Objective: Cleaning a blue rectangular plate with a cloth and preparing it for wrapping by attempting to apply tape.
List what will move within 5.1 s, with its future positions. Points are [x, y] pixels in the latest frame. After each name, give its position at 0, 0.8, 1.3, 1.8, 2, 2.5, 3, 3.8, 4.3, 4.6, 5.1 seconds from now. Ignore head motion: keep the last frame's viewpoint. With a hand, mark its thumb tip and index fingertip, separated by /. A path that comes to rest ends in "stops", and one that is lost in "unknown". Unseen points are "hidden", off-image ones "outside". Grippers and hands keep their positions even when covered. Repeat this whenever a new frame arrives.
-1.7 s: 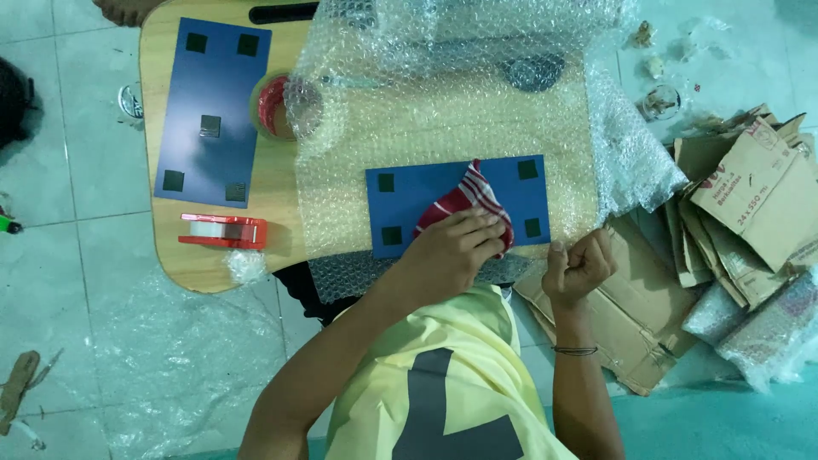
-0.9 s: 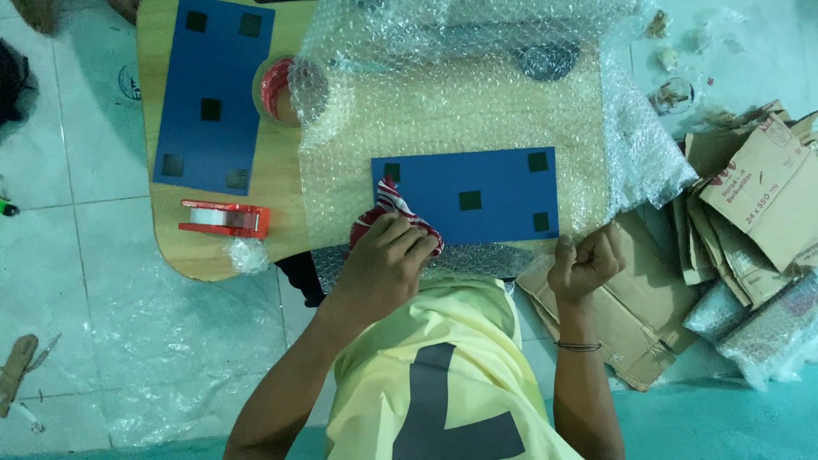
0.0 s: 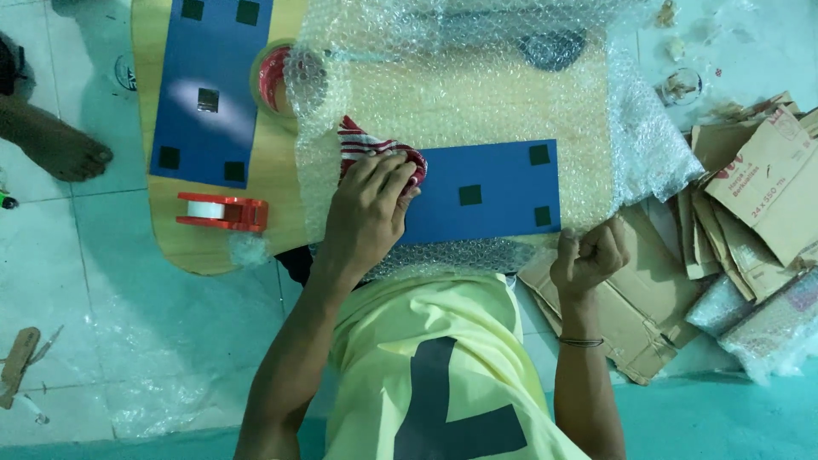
red and white striped cloth: [378, 156] [378, 174] [431, 142] [498, 162] [500, 155] [510, 160] [502, 155] [395, 159] [331, 188] [352, 242] [221, 143]
left hand: [422, 187]/[415, 163] [411, 198]/[424, 194] [458, 167]/[475, 165] [528, 192]/[542, 196] [525, 184]/[538, 187] [542, 189]/[549, 189] [528, 188]/[545, 185] [422, 178]/[445, 184] [356, 206]/[390, 207] [362, 259]/[386, 239] [240, 151]/[244, 132]
right hand: [571, 229]/[587, 255] [571, 223]/[586, 254] [568, 229]/[588, 256] [561, 223]/[586, 255] [562, 224]/[585, 253] [561, 220]/[584, 252] [560, 220]/[586, 252] [564, 218]/[583, 251] [568, 220]/[591, 251] [581, 213]/[598, 248] [584, 214]/[596, 245]

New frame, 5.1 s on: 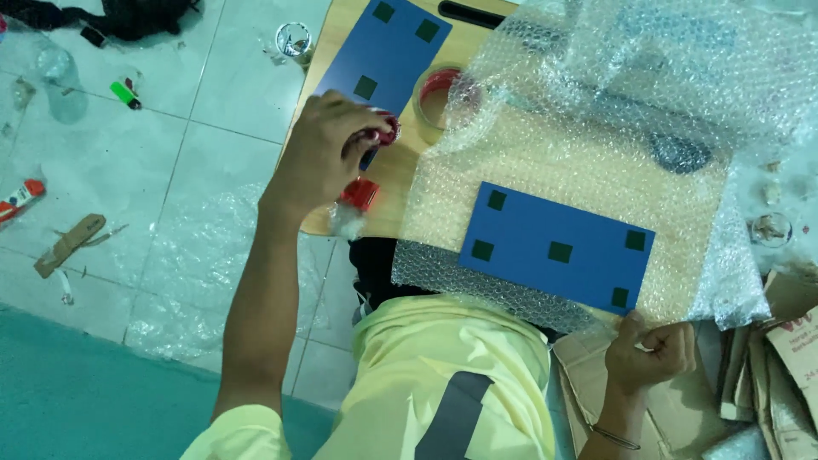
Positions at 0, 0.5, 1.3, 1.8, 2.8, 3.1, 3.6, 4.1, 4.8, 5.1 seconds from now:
red and white striped cloth: [373, 133] [372, 131] [355, 128] stops
bubble wrap sheet: [582, 172] [582, 172] [582, 172] [577, 187] [562, 184] [572, 191] [563, 189] [570, 190] [566, 181] [565, 178]
left hand: [373, 142]/[387, 129] [397, 168]/[406, 131] [464, 329]/[477, 279] [458, 305]/[475, 288] [441, 274]/[451, 259] [436, 273]/[450, 258] [441, 269]/[451, 250] [442, 250]/[447, 231] [472, 248]/[470, 247] [512, 285]/[523, 259]
right hand: [643, 312]/[646, 346] [639, 309]/[648, 345] [577, 338]/[630, 346] [607, 327]/[611, 320] [667, 363]/[658, 333] [712, 371]/[691, 343] [636, 352]/[638, 321] [644, 320]/[660, 298] [534, 286]/[549, 277] [530, 290]/[553, 277]

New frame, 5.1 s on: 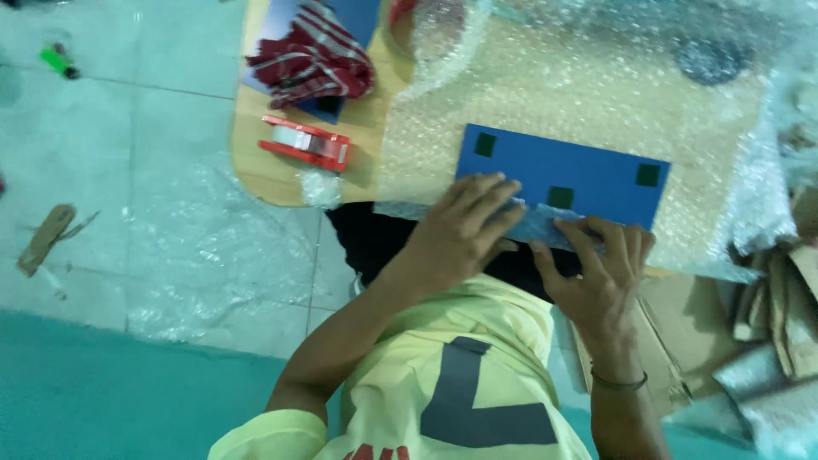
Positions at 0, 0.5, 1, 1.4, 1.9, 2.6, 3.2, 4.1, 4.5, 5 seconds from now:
red tape dispenser: [305, 143] [305, 143] [305, 143] [305, 143] [305, 143] [313, 142] [511, 212] [499, 204] [497, 202] [488, 199]
left hand: [514, 235]/[525, 204] [517, 251]/[503, 206] [480, 215]/[495, 199] [487, 220]/[489, 195] [485, 219]/[489, 206] [310, 174]/[281, 121] [500, 234]/[511, 176] [483, 218]/[499, 185] [478, 216]/[491, 181] [472, 215]/[479, 177]
right hand: [533, 237]/[559, 221] [553, 229]/[577, 226] [550, 229]/[577, 212] [556, 226]/[584, 204] [521, 225]/[546, 218] [514, 226]/[545, 217] [509, 231]/[546, 229] [511, 220]/[524, 214] [529, 229]/[532, 243] [545, 224]/[546, 237]

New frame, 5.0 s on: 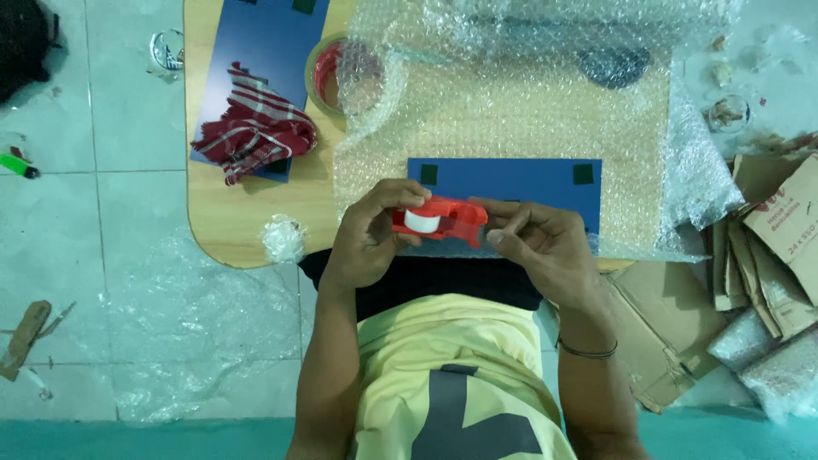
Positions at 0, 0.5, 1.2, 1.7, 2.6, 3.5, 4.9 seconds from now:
red tape dispenser: [438, 220] [444, 228] [444, 225] [443, 226] [447, 224] [443, 223] [248, 235]
piece of clear tape: hidden hidden hidden hidden hidden [499, 216] [488, 203]
left hand: [426, 237]/[425, 201] [426, 245]/[429, 203] [429, 244]/[430, 207] [433, 246]/[433, 204] [433, 245]/[433, 203] [432, 245]/[427, 202] [272, 256]/[215, 218]
right hand: [495, 233]/[500, 245] [496, 233]/[504, 249] [489, 230]/[498, 249] [492, 225]/[500, 246] [497, 220]/[506, 240] [512, 207]/[529, 227] [509, 236]/[503, 209]

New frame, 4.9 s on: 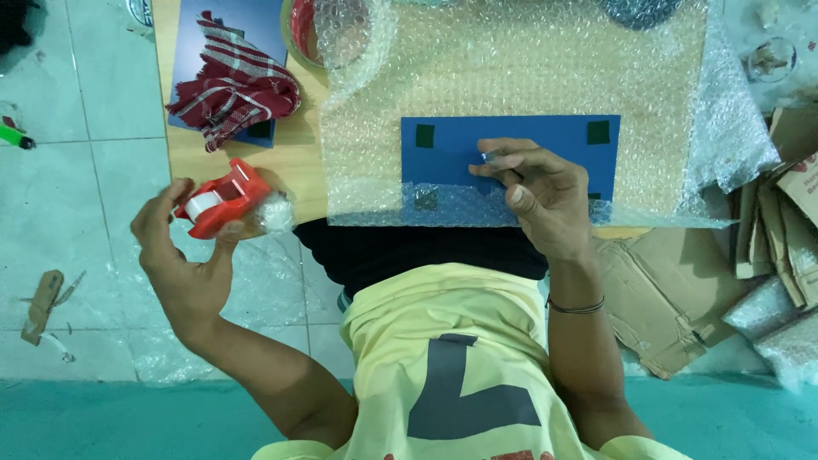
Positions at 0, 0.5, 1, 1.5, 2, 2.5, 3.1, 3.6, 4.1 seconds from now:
piece of clear tape: [486, 157] [481, 159] [461, 176] [461, 187] [460, 181] [453, 155] [450, 137] [458, 138] [455, 144]
left hand: [252, 220]/[183, 182] [494, 191]/[471, 126] [455, 183]/[443, 175] [445, 194]/[448, 184] [442, 185]/[450, 188] [445, 170]/[453, 142] [445, 155]/[447, 125] [444, 156]/[455, 122] [441, 166]/[450, 129]
right hand: [509, 196]/[503, 164] [498, 201]/[494, 164] [496, 184]/[519, 116] [502, 178]/[520, 119] [509, 169]/[517, 121] [497, 179]/[519, 124] [499, 176]/[519, 121] [504, 171]/[518, 117] [506, 165]/[520, 115]

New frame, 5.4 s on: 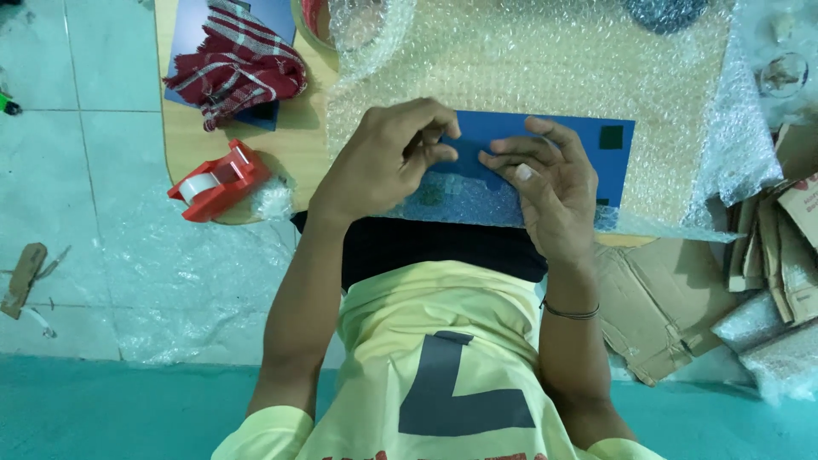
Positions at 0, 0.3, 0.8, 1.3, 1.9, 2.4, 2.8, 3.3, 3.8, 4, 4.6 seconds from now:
red tape dispenser: [219, 181] [219, 181] [219, 181] [219, 181] [212, 190] [403, 196] [434, 190] [436, 190] [429, 194] stops
left hand: [451, 141]/[459, 136] [407, 190]/[417, 197] [295, 227]/[301, 228] [86, 250]/[80, 230] [234, 214]/[130, 173] [400, 213]/[382, 182] [426, 200]/[423, 172] [430, 198]/[429, 174] [420, 204]/[415, 176] stops
right hand: [523, 164]/[531, 120] [533, 177]/[541, 132] [492, 268]/[509, 261] [422, 305]/[409, 308] [415, 299]/[405, 289] [464, 257]/[468, 214] [440, 208]/[458, 177] [450, 209]/[465, 200] [473, 212]/[477, 215] [481, 210]/[485, 214] [486, 207]/[488, 212]

